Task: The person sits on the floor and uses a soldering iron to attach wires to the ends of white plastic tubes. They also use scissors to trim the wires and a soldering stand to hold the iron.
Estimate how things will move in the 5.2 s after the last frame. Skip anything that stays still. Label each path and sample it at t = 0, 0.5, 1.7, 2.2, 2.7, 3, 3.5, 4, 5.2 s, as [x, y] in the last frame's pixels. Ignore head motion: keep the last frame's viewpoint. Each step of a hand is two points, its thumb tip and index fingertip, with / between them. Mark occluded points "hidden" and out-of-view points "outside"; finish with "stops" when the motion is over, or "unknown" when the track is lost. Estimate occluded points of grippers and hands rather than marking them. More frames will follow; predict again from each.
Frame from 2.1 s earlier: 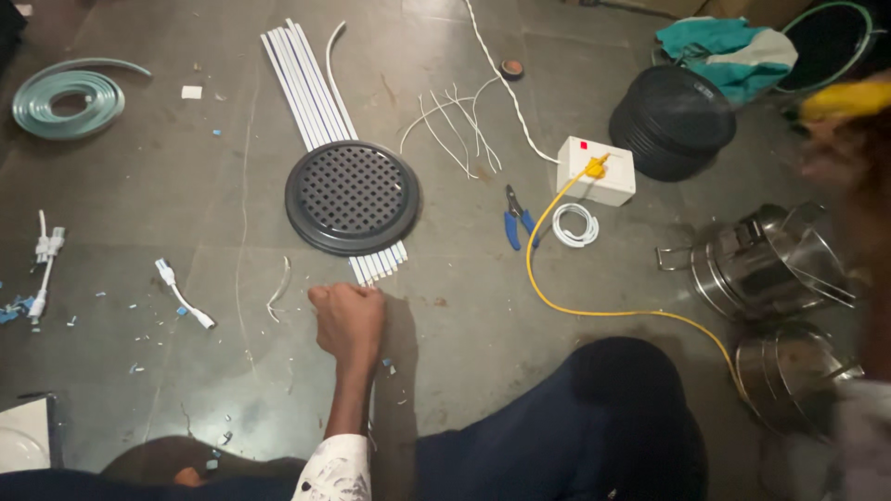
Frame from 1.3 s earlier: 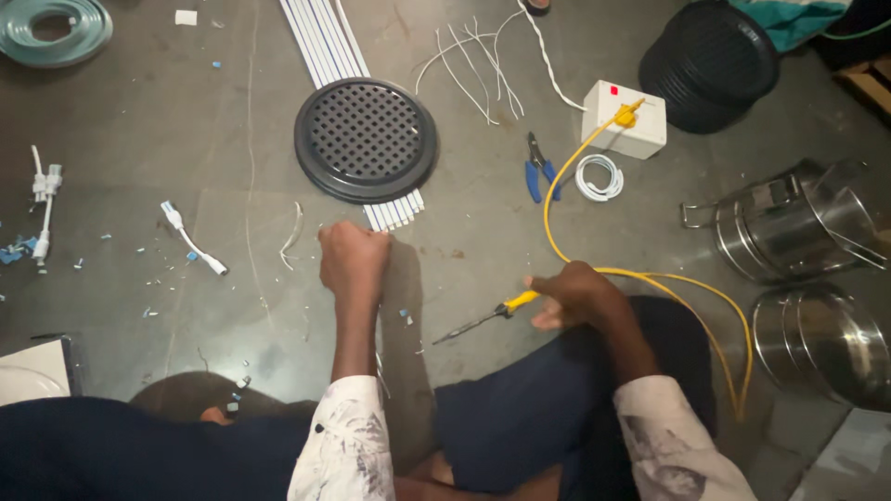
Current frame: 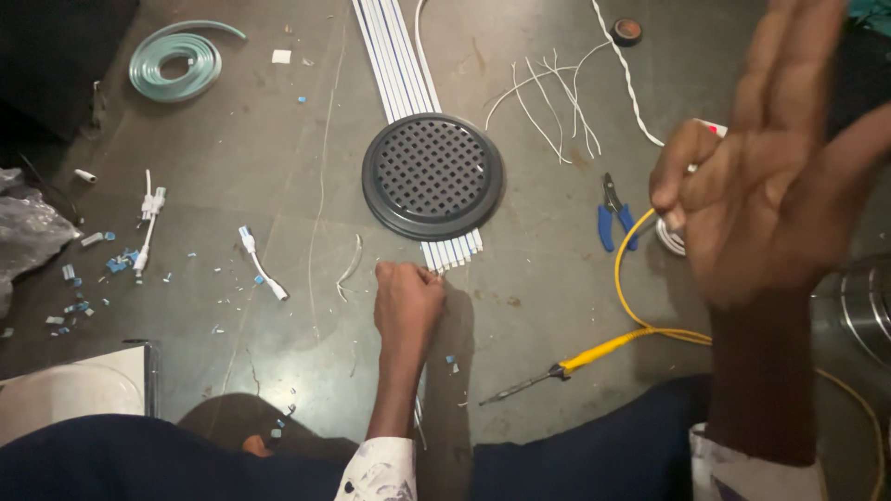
long white lead wires: [419, 411] [419, 393] hidden [414, 400] [415, 348] stops
left hand: [440, 276]/[431, 280] [436, 266]/[426, 270] [437, 266]/[429, 273] [437, 277]/[428, 277] [378, 282]/[369, 279] [365, 270]/[358, 268] [348, 286]/[338, 265] [364, 286]/[345, 284] [367, 290]/[348, 285]
right hand: outside/[798, 20] [525, 281]/[539, 256] [498, 286]/[521, 296] [498, 286]/[526, 306] [501, 283]/[528, 302] [496, 287]/[518, 300] [488, 292]/[508, 300] [494, 288]/[513, 296] [494, 291]/[517, 299]

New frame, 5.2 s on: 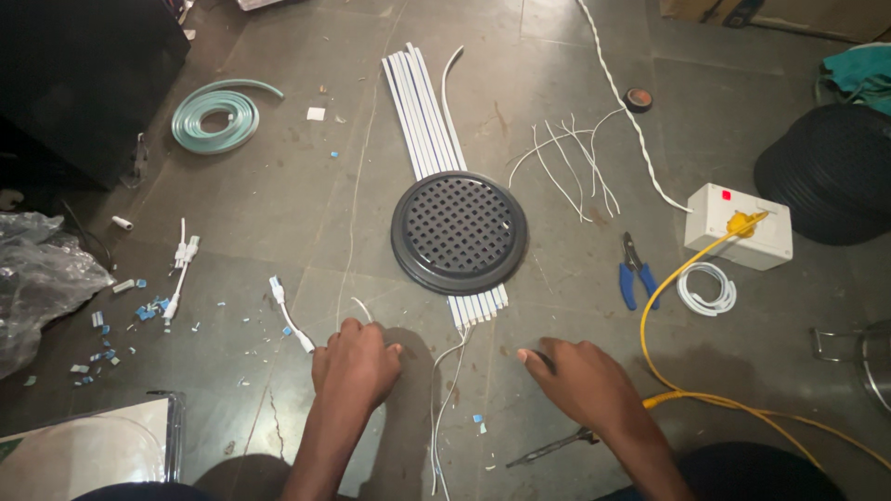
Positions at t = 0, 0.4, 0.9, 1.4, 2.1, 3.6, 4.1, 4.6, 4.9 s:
large metal scissors: hidden hidden hidden hidden hidden [351, 30] [361, 70] [482, 420] [440, 439]
left hand: [396, 348]/[377, 342] [400, 343]/[380, 337] [402, 341]/[380, 335] [401, 337]/[380, 331] [418, 321]/[386, 287] [361, 65]/[336, 63] [352, 75]/[345, 87] [405, 450]/[373, 473] [373, 412]/[357, 409]
right hand: [523, 355]/[547, 363] [528, 353]/[550, 363] [528, 353]/[548, 358] [525, 353]/[546, 355] [521, 362]/[540, 359] [513, 309]/[541, 330] [510, 341]/[542, 363] [602, 324]/[538, 374] [551, 420]/[513, 444]

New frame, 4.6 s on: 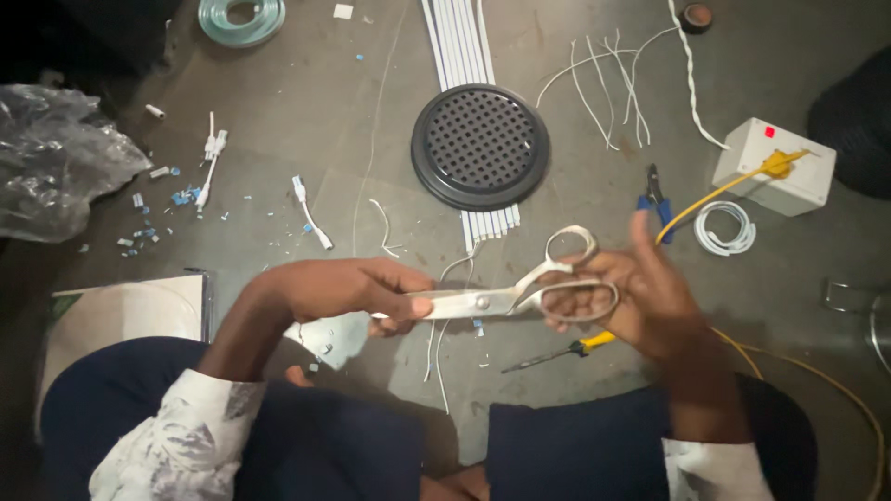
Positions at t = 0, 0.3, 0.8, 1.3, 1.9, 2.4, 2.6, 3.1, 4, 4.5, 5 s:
large metal scissors: [498, 301] [460, 313] [519, 248] [534, 236] [511, 247] [506, 255] [503, 255] [505, 258] [540, 238] [613, 161] [582, 151]
long white lead wires: [439, 331] [439, 331] [439, 331] [434, 362] [446, 335] [448, 337] [447, 338] [449, 338] [451, 336] [455, 332] [459, 334]
left hand: [429, 314]/[398, 330] [400, 283]/[384, 281] [426, 180]/[408, 149] [476, 251]/[471, 241] [458, 228]/[462, 224] [460, 229]/[463, 223] [460, 231]/[464, 224] [460, 231]/[465, 224] [462, 232]/[467, 225] [474, 242]/[475, 238] [479, 247]/[480, 242]
right hand: [624, 227]/[553, 271] [562, 304]/[523, 326] [510, 296]/[503, 305] [552, 275]/[543, 293] [524, 277]/[523, 302] [513, 284]/[521, 314] [507, 288]/[519, 317] [505, 292]/[520, 314] [539, 277]/[546, 300] [604, 186]/[618, 199] [643, 299]/[670, 307]

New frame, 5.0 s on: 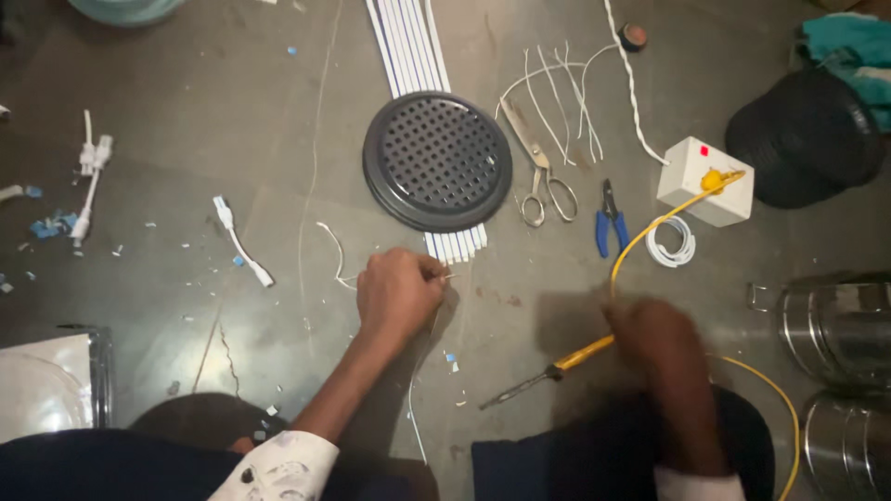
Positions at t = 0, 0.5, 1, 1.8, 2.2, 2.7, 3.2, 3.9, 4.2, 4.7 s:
yellow soldering iron: [558, 367] [560, 349] [599, 199] [611, 202] [602, 206] [601, 207] [593, 192] [528, 206] [518, 212] [502, 233]
long white lead wires: [419, 365] [408, 375] [358, 359] [357, 345] [359, 346] [361, 346] [353, 343] [383, 363] stops
left hand: [441, 278]/[441, 270] [435, 282]/[434, 277] [438, 292]/[431, 287] [436, 285]/[431, 275] [438, 286]/[432, 277] [438, 287]/[431, 279] [433, 284]/[424, 281] [431, 284]/[420, 284] stops
right hand: [597, 311]/[620, 315] [609, 316]/[598, 333] [657, 189]/[642, 186] [660, 175]/[654, 188] [648, 176]/[645, 188] [649, 177]/[644, 189] [647, 190]/[641, 194] [563, 195]/[569, 197] [556, 200]/[561, 208] [544, 222]/[537, 224]

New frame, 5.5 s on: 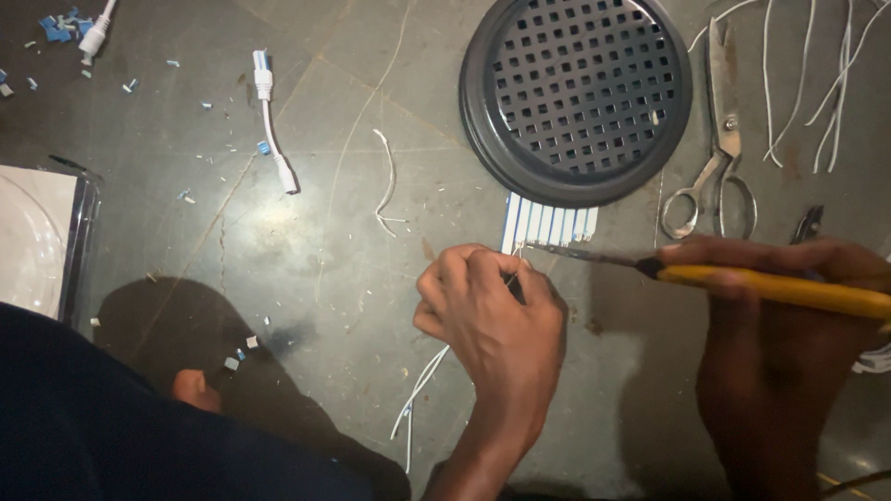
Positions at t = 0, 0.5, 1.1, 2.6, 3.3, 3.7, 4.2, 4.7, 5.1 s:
yellow soldering iron: [668, 271] [649, 273] [649, 271] outside hidden hidden outside [679, 380] [687, 372]
long white lead wires: [437, 359] [440, 360] [440, 359] [438, 352] hidden hidden [450, 313] stops
short white wire: [766, 84] [766, 84] [766, 84] [766, 84] [766, 84] [777, 12] outside [383, 103] [396, 149]
left hand: [529, 272]/[516, 274] [530, 275]/[519, 276] [529, 275]/[520, 274] [542, 262]/[528, 256] [780, 113]/[833, 83] [805, 114]/[807, 116] outside [419, 79]/[421, 46] [450, 57]/[454, 60]
right hand: [723, 263]/[721, 256] [707, 265]/[765, 264] [713, 259]/[717, 253] outside outside outside outside [682, 328]/[688, 341] [738, 308]/[767, 319]

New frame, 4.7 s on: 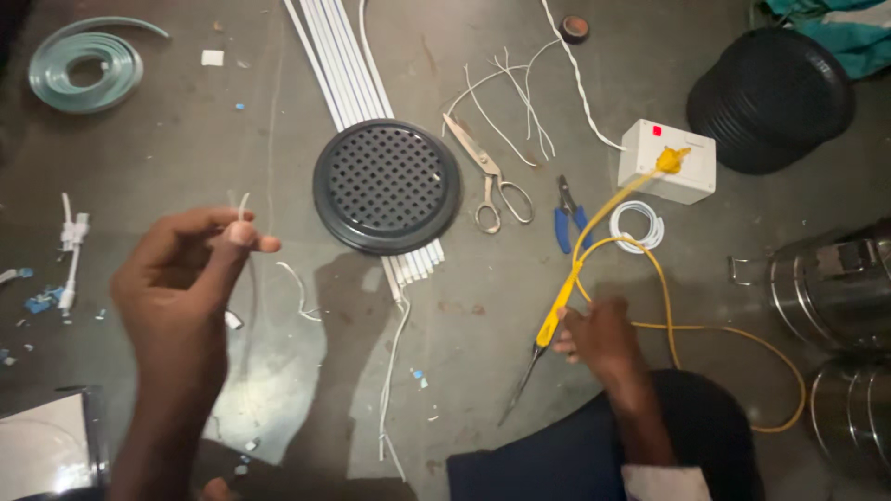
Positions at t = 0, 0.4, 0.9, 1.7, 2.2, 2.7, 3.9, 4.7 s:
yellow soldering iron: [544, 338] [518, 321] stops
large metal scissors: [489, 168] [489, 168] [489, 170] [440, 237] [383, 276] [382, 277] [392, 276] [419, 247]
short white wire: [248, 250] [267, 273] [310, 239] [289, 248] [279, 252] [283, 256] [285, 257] [295, 253]
left hand: [245, 231]/[243, 217] [261, 215]/[269, 215] [315, 239]/[322, 242] [311, 225]/[318, 233] [301, 230]/[308, 239] [306, 235]/[316, 241] [309, 238]/[324, 240] [315, 233]/[319, 239]
right hand: [559, 309]/[573, 316] [571, 276]/[593, 273] [504, 217]/[518, 201] [472, 280]/[452, 288] [442, 320]/[422, 338] [432, 322]/[419, 337] [426, 335]/[432, 335] [450, 297]/[444, 311]

